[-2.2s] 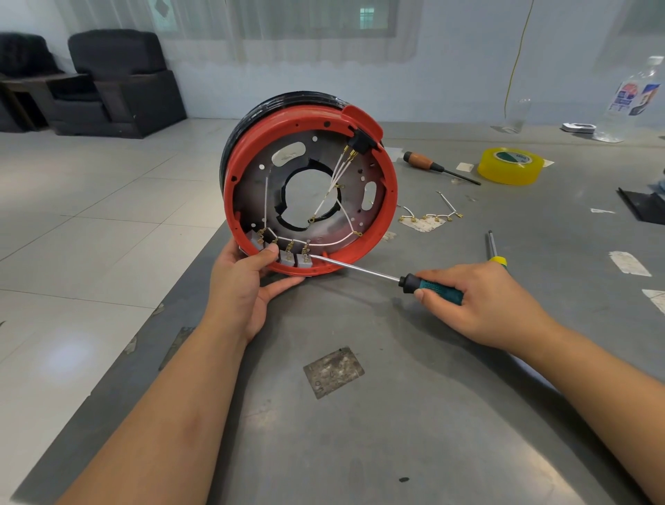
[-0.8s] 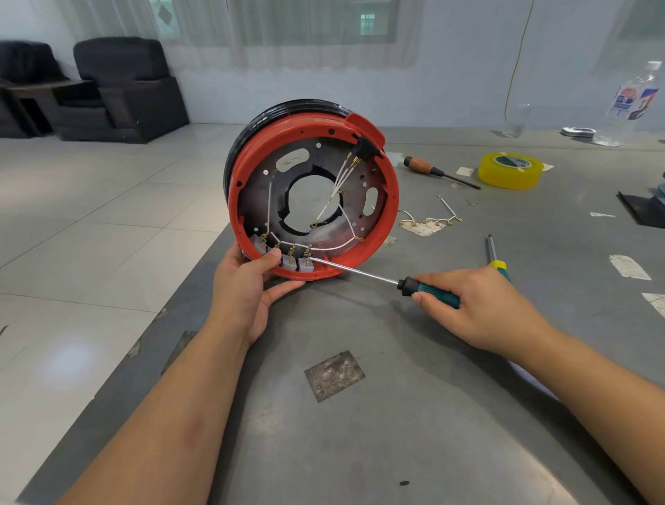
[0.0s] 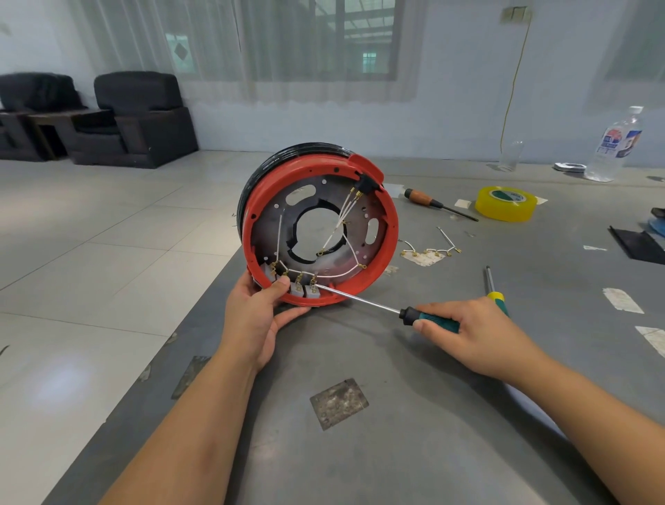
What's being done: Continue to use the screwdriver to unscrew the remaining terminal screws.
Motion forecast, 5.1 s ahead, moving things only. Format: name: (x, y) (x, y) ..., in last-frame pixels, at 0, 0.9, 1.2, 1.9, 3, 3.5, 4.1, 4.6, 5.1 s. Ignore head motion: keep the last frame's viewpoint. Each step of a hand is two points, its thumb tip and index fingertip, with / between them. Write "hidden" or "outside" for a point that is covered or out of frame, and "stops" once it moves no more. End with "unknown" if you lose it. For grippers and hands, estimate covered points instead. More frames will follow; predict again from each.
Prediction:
teal and black screwdriver: (409, 315) (413, 311) (405, 316) (407, 313) (391, 253) (382, 259) (378, 259) (365, 260) (365, 261)
left hand: (286, 282)/(282, 267) (288, 281)/(280, 266) (294, 281)/(277, 265) (286, 270)/(291, 270) (279, 276)/(270, 266) (276, 282)/(269, 270) stops
right hand: (420, 321)/(408, 313) (426, 318)/(414, 310) (416, 323)/(405, 311) (419, 321)/(403, 307) (429, 214)/(450, 205) (417, 226)/(439, 216) (414, 222)/(437, 210) (393, 232)/(419, 211) (386, 230)/(416, 207)

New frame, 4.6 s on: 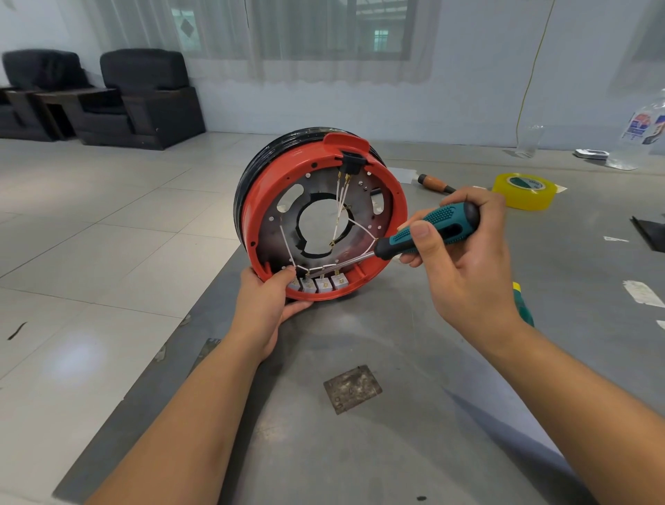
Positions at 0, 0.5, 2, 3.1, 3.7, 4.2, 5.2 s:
round red and black cooker base: (320, 214) (319, 214) (313, 212) stops
teal and black screwdriver: (386, 248) (386, 248) (387, 273) (378, 290) (402, 268) (393, 277) (389, 283)
right hand: (417, 219)/(445, 197) (409, 217)/(441, 193) (419, 270)/(450, 240) (405, 313)/(427, 281) (448, 263)/(473, 240) (434, 280)/(458, 252) (427, 293)/(453, 265)

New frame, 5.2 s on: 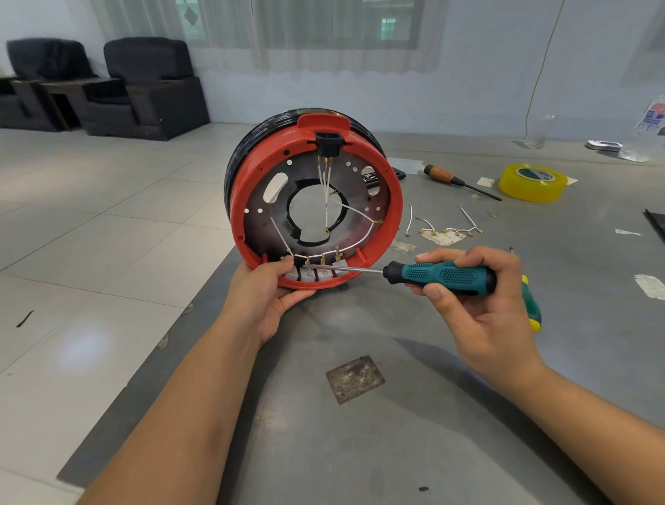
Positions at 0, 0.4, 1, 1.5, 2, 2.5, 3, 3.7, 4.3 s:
teal and black screwdriver: (394, 273) (402, 270) (403, 270) (404, 277) stops
right hand: (433, 282)/(460, 255) (447, 274)/(471, 248) (445, 275)/(472, 246) (434, 287)/(467, 265) (444, 285)/(429, 265) (439, 284)/(426, 271) (434, 279)/(425, 275) (440, 278)/(433, 276) (439, 283)/(429, 275)

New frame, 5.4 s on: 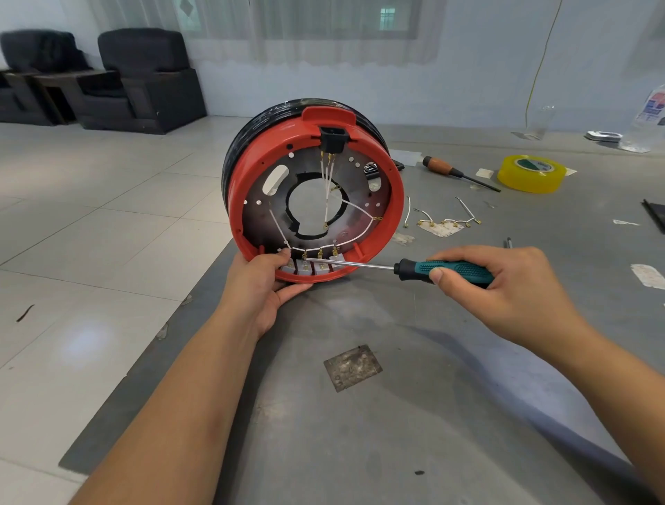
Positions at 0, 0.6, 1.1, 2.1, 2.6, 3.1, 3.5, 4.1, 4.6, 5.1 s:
round red and black cooker base: (314, 192) (315, 192) (313, 191) (304, 190) (303, 190) (300, 190) (292, 187) (301, 190) (279, 185) (267, 185)
teal and black screwdriver: (404, 270) (403, 271) (406, 270) (403, 273) (402, 274) (399, 274) (395, 275) (402, 275) (388, 282) (377, 293)
left hand: (289, 256)/(278, 243) (289, 256)/(278, 239) (288, 256)/(277, 240) (282, 256)/(269, 239) (283, 256)/(270, 240) (282, 255)/(268, 240) (280, 259)/(273, 249) (282, 257)/(271, 242) (276, 257)/(271, 250) (271, 256)/(266, 251)
right hand: (438, 272)/(427, 264) (435, 275)/(426, 266) (439, 275)/(428, 263) (434, 280)/(425, 264) (436, 285)/(423, 264) (431, 286)/(420, 263) (427, 285)/(416, 266) (432, 281)/(421, 265) (418, 298)/(413, 274) (404, 312)/(398, 285)

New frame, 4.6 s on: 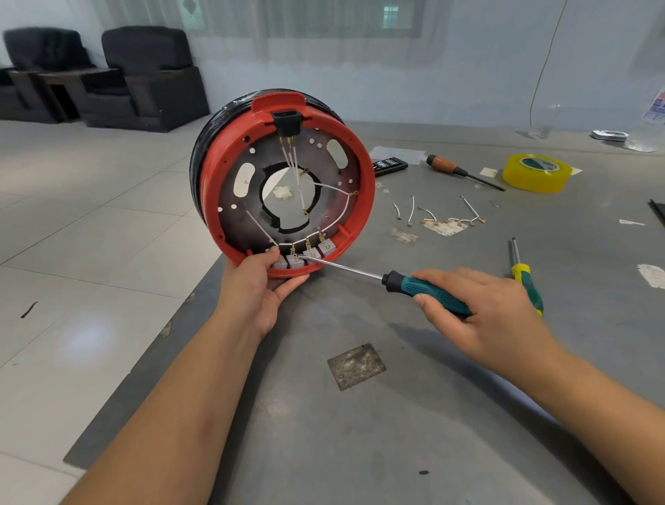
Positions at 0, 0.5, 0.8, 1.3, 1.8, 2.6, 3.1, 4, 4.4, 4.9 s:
round red and black cooker base: (283, 183) (271, 183) (266, 182) (267, 182) (301, 185) (315, 189) (291, 186) (272, 184) (283, 184) (315, 187)
teal and black screwdriver: (393, 281) (381, 291) (377, 293) (376, 290) (397, 277) (402, 280) (390, 288) (372, 302) (397, 283) (420, 267)
left hand: (279, 255)/(274, 248) (275, 254)/(269, 249) (273, 253)/(265, 247) (275, 253)/(266, 246) (278, 237)/(261, 229) (283, 255)/(276, 242) (279, 267)/(280, 253) (273, 266)/(274, 250) (279, 263)/(273, 248) (296, 241)/(287, 244)
right hand: (423, 297)/(417, 273) (409, 311)/(403, 284) (405, 317)/(400, 286) (402, 313)/(400, 285) (431, 288)/(422, 270) (430, 286)/(424, 277) (420, 302)/(411, 280) (401, 322)/(397, 295) (428, 285)/(421, 279) (455, 269)/(444, 262)

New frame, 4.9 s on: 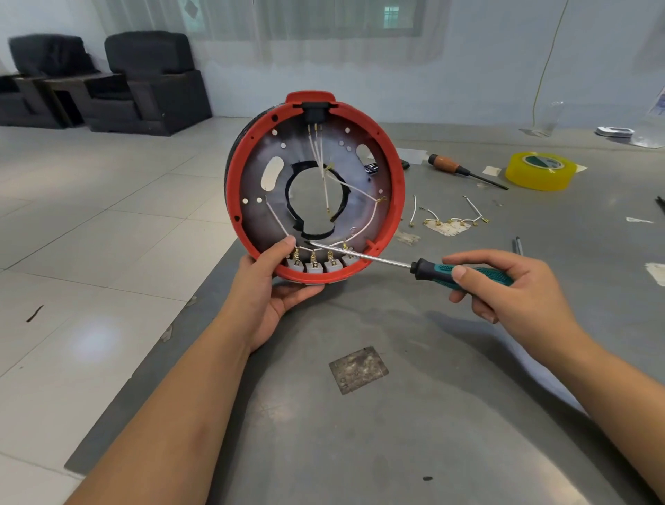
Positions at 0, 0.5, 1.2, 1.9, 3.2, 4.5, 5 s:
round red and black cooker base: (315, 188) (329, 195) (335, 199) (339, 197) (353, 195) (327, 177) (334, 176)
teal and black screwdriver: (422, 269) (432, 262) (484, 226) (387, 319) stops
left hand: (296, 244)/(288, 246) (314, 253)/(289, 239) (290, 219)/(281, 233) (299, 227)/(284, 241) (305, 241)/(294, 243) (290, 225)/(284, 232) (330, 243)/(325, 239)
right hand: (457, 270)/(446, 263) (468, 271)/(451, 254) (528, 176)/(516, 212) (415, 325)/(413, 303) (319, 242)/(323, 249) (381, 230)/(380, 225) (379, 241)/(377, 226)

